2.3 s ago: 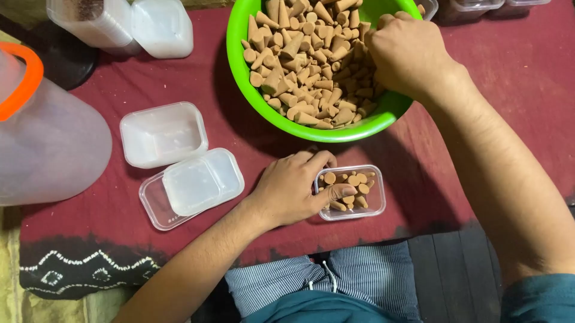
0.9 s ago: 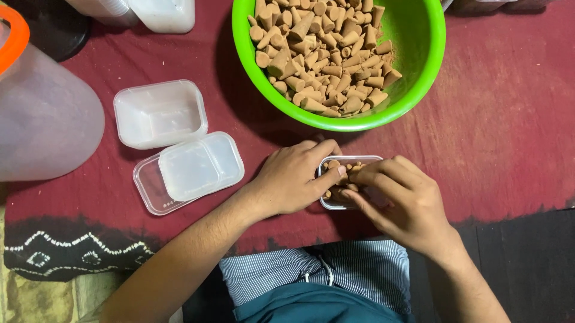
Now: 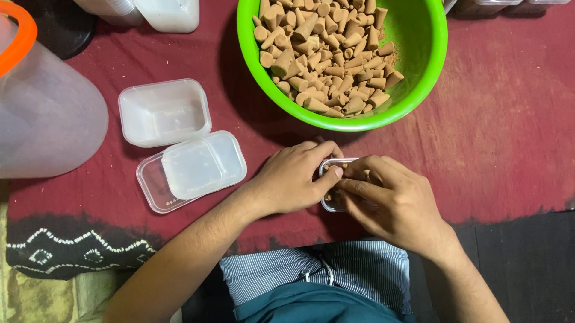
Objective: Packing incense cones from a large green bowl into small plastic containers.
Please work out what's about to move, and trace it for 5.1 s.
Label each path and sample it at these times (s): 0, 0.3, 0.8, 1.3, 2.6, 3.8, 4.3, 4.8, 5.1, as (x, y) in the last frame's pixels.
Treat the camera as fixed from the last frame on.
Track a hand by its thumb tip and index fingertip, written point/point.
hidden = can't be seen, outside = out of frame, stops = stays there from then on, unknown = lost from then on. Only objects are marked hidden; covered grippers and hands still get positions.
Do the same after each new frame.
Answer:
left hand: (337, 173)/(338, 161) (337, 175)/(337, 165) (335, 180)/(340, 159) (337, 200)/(346, 158) (339, 195)/(346, 161) (333, 188)/(345, 170) (347, 176)/(348, 165) (353, 176)/(351, 172) (354, 177)/(352, 172)
right hand: (341, 191)/(343, 189) (342, 200)/(339, 182) (341, 183)/(345, 179) (348, 181)/(343, 180) (350, 206)/(347, 181) (352, 193)/(358, 187) (371, 196)/(379, 182) (371, 198)/(378, 185) (370, 201)/(377, 188)

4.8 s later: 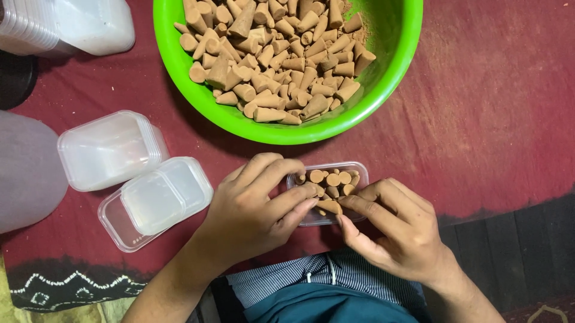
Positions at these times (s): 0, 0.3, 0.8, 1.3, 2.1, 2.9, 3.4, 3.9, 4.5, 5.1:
brown incense cone: (329, 206) (328, 209) (323, 206) (318, 206) (313, 202) hidden hidden hidden hidden hidden
brown incense cone: hidden hidden hidden hidden hidden hidden hidden hidden (311, 85) (327, 185)
left hand: (312, 195)/(310, 189) (312, 196)/(312, 189) (308, 198)/(304, 198) (302, 195)/(298, 199) (301, 206)/(302, 196) (312, 199)/(307, 200) (307, 197)/(298, 201) (310, 198)/(303, 201) stops
right hand: (338, 215)/(344, 199) (336, 219)/(344, 203) (327, 214)/(336, 206) (326, 212)/(333, 206) (320, 213)/(311, 202) (362, 145)/(371, 132) (324, 69)/(329, 69) (317, 71)/(299, 74) (318, 84)/(317, 81) (356, 207)/(341, 189)

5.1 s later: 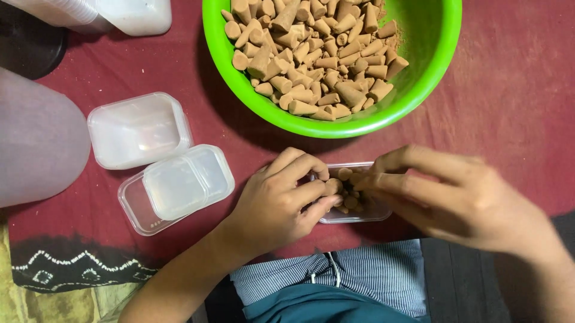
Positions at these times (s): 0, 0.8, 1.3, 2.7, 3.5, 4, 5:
brown incense cone: (358, 179) (346, 189) hidden hidden hidden hidden hidden
left hand: (338, 192)/(331, 190) (338, 190)/(329, 192) (337, 194)/(319, 197) (332, 197)/(329, 192) (321, 202)/(317, 225) (322, 201)/(323, 210) (338, 193)/(330, 190)
right hand: (385, 203)/(374, 184) (356, 198)/(345, 190) (366, 193)/(360, 170) unknown

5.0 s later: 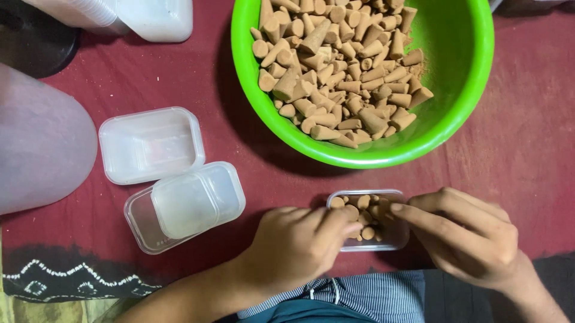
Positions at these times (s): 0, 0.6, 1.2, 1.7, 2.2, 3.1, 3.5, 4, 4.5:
brown incense cone: hidden hidden hidden hidden hidden (424, 49) (391, 208) (372, 212) hidden
left hand: (356, 224)/(348, 219) (359, 250)/(357, 189) (357, 233)/(352, 196) (357, 235)/(343, 199) (363, 238)/(375, 213) (365, 237)/(361, 219) stops
right hand: (413, 216)/(399, 205) (430, 257)/(428, 247) (399, 269)/(400, 258) (403, 233)/(408, 223) (441, 158)/(443, 149) (423, 58)/(427, 57) (405, 237)/(397, 209) (379, 218)/(389, 229) (396, 223)/(394, 213)

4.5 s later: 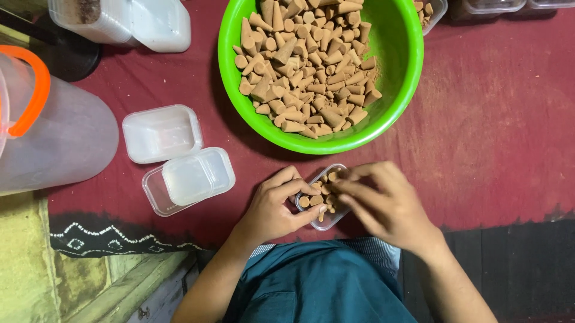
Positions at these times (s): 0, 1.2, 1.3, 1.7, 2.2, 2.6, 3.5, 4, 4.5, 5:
brown incense cone: hidden hidden hidden (305, 115) (330, 148) (333, 216) (336, 213) hidden hidden hidden
left hand: (321, 205)/(318, 195) (320, 209)/(328, 196) (320, 210)/(328, 197) (320, 210)/(326, 198) (319, 209)/(324, 196) (320, 209)/(325, 196) (321, 204)/(324, 211) (326, 210)/(327, 211) (327, 214)/(319, 214) (321, 212)/(322, 211)
right hand: (343, 196)/(342, 189) (352, 89)/(343, 85) (348, 90)/(341, 86) (311, 122)/(309, 115) (331, 162)/(329, 154) (339, 225)/(338, 223) (334, 228)/(331, 222) (335, 228)/(334, 223) (336, 226)/(334, 219) (340, 223)/(334, 218)

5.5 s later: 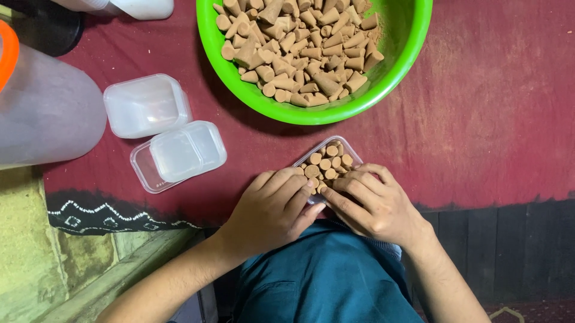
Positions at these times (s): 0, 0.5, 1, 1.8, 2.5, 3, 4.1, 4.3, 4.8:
brown incense cone: hidden hidden hidden (276, 84) (287, 181) (293, 177) hidden hidden hidden
left hand: (320, 205)/(313, 187) (300, 210)/(296, 183) (319, 204)/(305, 187) (300, 195)/(306, 188) (299, 195)/(301, 198) (294, 193)/(301, 194) (311, 202)/(304, 167) (326, 205)/(323, 167) (351, 180)/(329, 180)
right hand: (329, 200)/(325, 193) (356, 195)/(354, 185) (375, 102)/(376, 86) (281, 87)/(274, 79) (300, 193)/(289, 179) (307, 186)/(299, 183) (370, 178)/(365, 163) (362, 181)/(359, 162) (373, 178)/(374, 159)

